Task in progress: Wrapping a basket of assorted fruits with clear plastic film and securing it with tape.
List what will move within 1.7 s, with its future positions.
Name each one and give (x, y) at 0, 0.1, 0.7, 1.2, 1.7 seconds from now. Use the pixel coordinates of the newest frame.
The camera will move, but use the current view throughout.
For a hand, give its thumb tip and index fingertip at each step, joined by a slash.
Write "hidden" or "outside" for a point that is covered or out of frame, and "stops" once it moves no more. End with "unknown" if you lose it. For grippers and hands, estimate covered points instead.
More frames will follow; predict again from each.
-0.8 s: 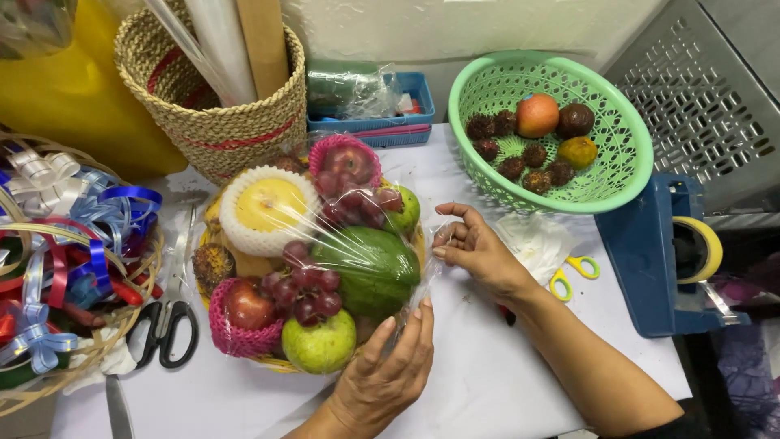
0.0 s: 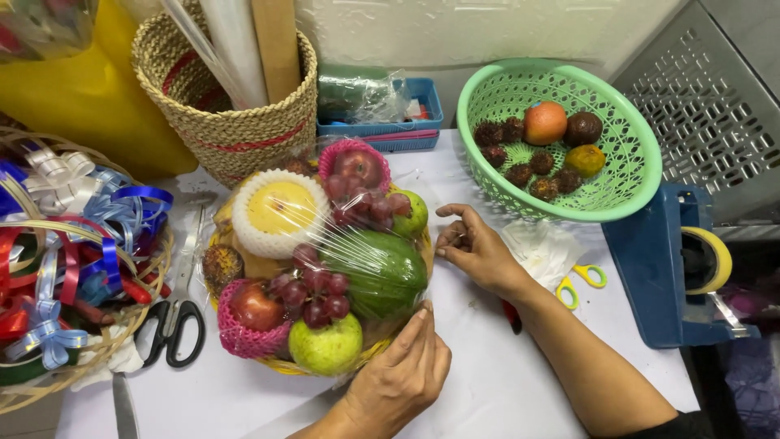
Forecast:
left hand: (436, 355)/(425, 333) (433, 352)/(423, 329) (419, 363)/(421, 326) (421, 364)/(417, 329) (417, 369)/(414, 332)
right hand: (438, 248)/(438, 214) (438, 248)/(438, 214) (434, 245)/(431, 209) (460, 282)/(444, 278) (435, 292)/(431, 272)

